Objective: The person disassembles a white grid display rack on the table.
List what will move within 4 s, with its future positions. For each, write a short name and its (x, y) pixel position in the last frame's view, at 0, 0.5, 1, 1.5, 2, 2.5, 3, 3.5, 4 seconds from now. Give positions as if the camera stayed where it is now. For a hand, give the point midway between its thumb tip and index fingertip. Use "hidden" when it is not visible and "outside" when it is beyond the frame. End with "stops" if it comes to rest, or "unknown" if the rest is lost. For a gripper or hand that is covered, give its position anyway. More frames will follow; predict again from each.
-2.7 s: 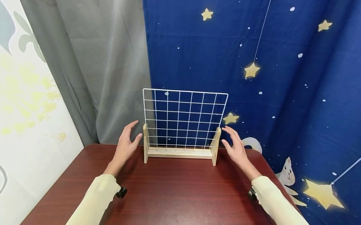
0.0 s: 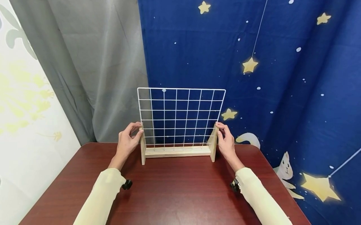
wooden rack base: (178, 152) (177, 155) (176, 159) stops
left hand: (139, 129) (135, 134) (132, 140) stops
right hand: (214, 129) (213, 130) (213, 133) (211, 133) (209, 134) (196, 133) (177, 131) (167, 128) (166, 126)

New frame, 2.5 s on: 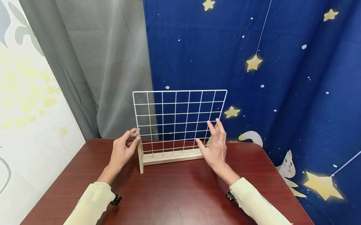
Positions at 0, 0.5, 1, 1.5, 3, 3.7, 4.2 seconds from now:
right hand: (199, 131) (179, 128) (170, 125) (169, 123) (170, 117) stops

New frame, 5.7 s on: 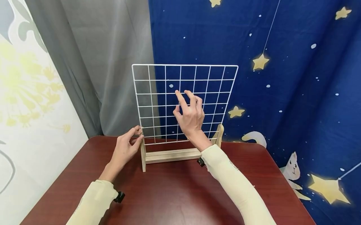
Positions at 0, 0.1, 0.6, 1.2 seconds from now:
white wire grid panel: (186, 105) (185, 104) (184, 98) (189, 88)
right hand: (175, 97) (174, 96) (174, 90) (178, 78)

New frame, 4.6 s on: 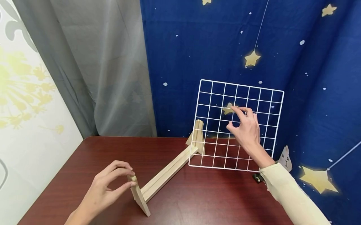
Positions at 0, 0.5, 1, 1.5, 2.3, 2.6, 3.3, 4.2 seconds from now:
white wire grid panel: (235, 123) (233, 129) (228, 134) (223, 142) (213, 156) (210, 162) (203, 165) (200, 165)
wooden rack base: (173, 169) (169, 169) (161, 167) (154, 167) (151, 166) (150, 166) (148, 163) (146, 162)
left hand: (132, 180) (131, 188) (132, 196) (134, 200) (133, 201) (128, 202) (128, 194) (123, 193)
right hand: (229, 115) (224, 121) (219, 126) (213, 133) (202, 148) (197, 153) (191, 157) (191, 156)

